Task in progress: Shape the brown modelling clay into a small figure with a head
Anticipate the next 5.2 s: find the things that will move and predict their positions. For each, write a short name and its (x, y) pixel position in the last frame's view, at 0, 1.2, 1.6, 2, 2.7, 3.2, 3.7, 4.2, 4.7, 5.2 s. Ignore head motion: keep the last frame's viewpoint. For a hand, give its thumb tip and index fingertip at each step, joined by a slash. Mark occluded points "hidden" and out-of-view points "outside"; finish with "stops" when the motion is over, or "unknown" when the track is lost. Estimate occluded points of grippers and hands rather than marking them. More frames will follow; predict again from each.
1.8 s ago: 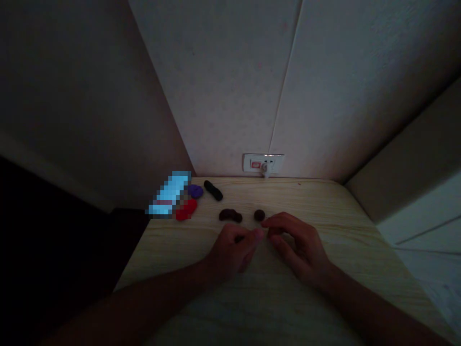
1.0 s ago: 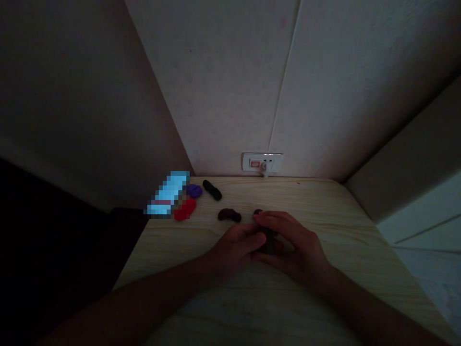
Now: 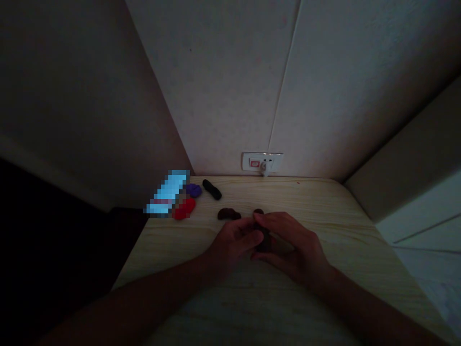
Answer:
large oblong brown clay piece: (263, 238) (260, 236) (259, 235) (257, 235) (259, 233) (258, 233) (259, 236) (254, 230) (254, 233) (249, 233)
left hand: (265, 234)/(271, 229) (261, 232)/(266, 229) (263, 234)/(260, 229) (264, 237)/(259, 230) (257, 226)/(267, 227) (254, 222)/(267, 227) (256, 227)/(269, 233) (267, 233)/(269, 232) (270, 242)/(270, 230) (266, 235)/(267, 232)
right hand: (254, 259)/(256, 219) (258, 251)/(256, 219) stops

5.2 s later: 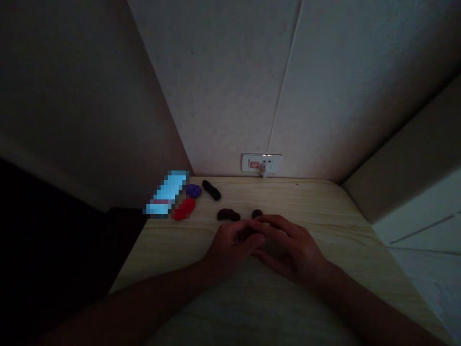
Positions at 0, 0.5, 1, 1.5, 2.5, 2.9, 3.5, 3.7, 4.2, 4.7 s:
large oblong brown clay piece: (249, 234) (257, 229) (259, 238) (260, 239) (257, 236) (257, 236) (252, 228) (251, 229) (258, 231) (262, 241)
left hand: (265, 236)/(266, 233) (263, 233)/(262, 222) (259, 232)/(265, 229) (268, 243)/(267, 232) (271, 247)/(266, 232) (268, 245)/(262, 227) (266, 236)/(266, 225) (266, 237)/(265, 223) (268, 241)/(267, 226) (271, 252)/(275, 233)
right hand: (257, 249)/(250, 224) (260, 245)/(254, 214) (259, 251)/(255, 214) (256, 255)/(251, 221) (259, 252)/(251, 224) (260, 251)/(251, 222) (261, 247)/(254, 212) (261, 250)/(257, 212) (269, 237)/(258, 219) (267, 230)/(261, 226)

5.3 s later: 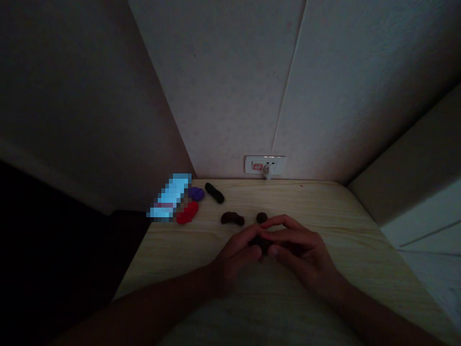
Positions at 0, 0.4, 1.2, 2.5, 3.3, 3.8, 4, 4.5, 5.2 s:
large oblong brown clay piece: (261, 244) (260, 248) (260, 254) (264, 236) (261, 232) stops
left hand: (264, 248)/(273, 246) (261, 251)/(270, 253) (260, 232)/(270, 270) (257, 227)/(272, 240) (268, 238)/(268, 231) (267, 237)/(264, 224) (265, 235)/(262, 225) (265, 236)/(259, 228) (266, 238)/(263, 225)
right hand: (270, 249)/(262, 235) (266, 255)/(260, 242) (265, 264)/(258, 241) (270, 244)/(266, 216) (273, 239)/(263, 228) (271, 237)/(269, 222) (271, 238)/(270, 220) (268, 243)/(268, 218) (269, 237)/(267, 223)

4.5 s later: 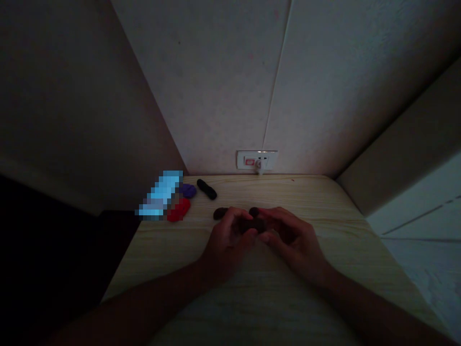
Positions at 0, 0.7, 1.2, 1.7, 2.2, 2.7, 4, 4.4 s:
left hand: (257, 230)/(251, 223) (257, 232)/(255, 220) (258, 234)/(257, 223) (258, 238)/(258, 228) (258, 236)/(257, 226) (257, 228)/(255, 222) (257, 226)/(260, 228) (256, 225)/(258, 218)
right hand: (259, 237)/(259, 212) (260, 231)/(258, 217) (261, 232)/(258, 221) (261, 231)/(260, 227) (260, 233)/(262, 231) (259, 239)/(258, 226) (257, 241)/(254, 220) (259, 236)/(258, 222)

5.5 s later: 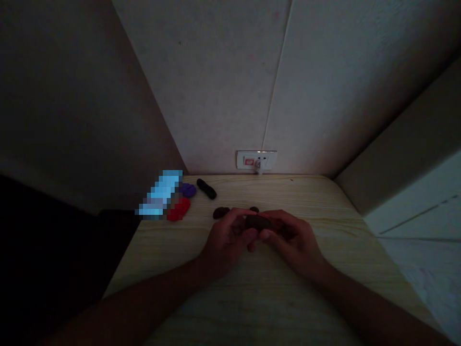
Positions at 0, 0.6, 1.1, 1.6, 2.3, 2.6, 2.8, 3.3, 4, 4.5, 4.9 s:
large oblong brown clay piece: (257, 223) (255, 221) (249, 223) (246, 221) (253, 231) (252, 234) (252, 232) (245, 232) (250, 243) (250, 250) (252, 234)
left hand: (258, 230)/(256, 219) (262, 236)/(257, 211) (259, 229)/(262, 221) (250, 224)/(256, 210) (260, 239)/(264, 217) (262, 242)/(258, 228) (263, 241)/(258, 227) (254, 234)/(253, 232) (254, 219)/(257, 241) (256, 220)/(254, 261) (260, 236)/(261, 243)
right hand: (260, 232)/(257, 221) (258, 232)/(253, 222) (259, 238)/(251, 217) (261, 236)/(247, 219) (264, 235)/(255, 222) (261, 230)/(260, 232) (261, 227)/(258, 230) (257, 240)/(252, 228) (257, 239)/(256, 243) (252, 261)/(256, 250) (260, 226)/(258, 231)

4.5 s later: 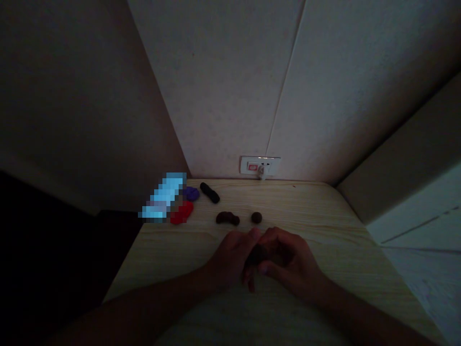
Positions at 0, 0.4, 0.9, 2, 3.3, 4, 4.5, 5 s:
large oblong brown clay piece: (255, 257) (256, 239) (252, 247) (264, 256) (243, 235) (242, 236) (252, 231) (253, 231)
small brown clay ball: (256, 218) (256, 218) (256, 218) (256, 218) (259, 229) (262, 230) (272, 213) (268, 220)
left hand: (261, 226)/(258, 268) (265, 242)/(265, 249) (267, 251)/(265, 268) (270, 268)/(273, 259) (264, 235)/(264, 234) (266, 238)/(258, 247) (263, 233)/(265, 227) (261, 233)/(266, 226)
right hand: (257, 267)/(261, 256) (265, 232)/(263, 237) (264, 244)/(262, 242) (270, 218)/(268, 204) (265, 239)/(259, 219) (266, 239)/(261, 221) (275, 217)/(273, 203) (272, 223)/(270, 210)

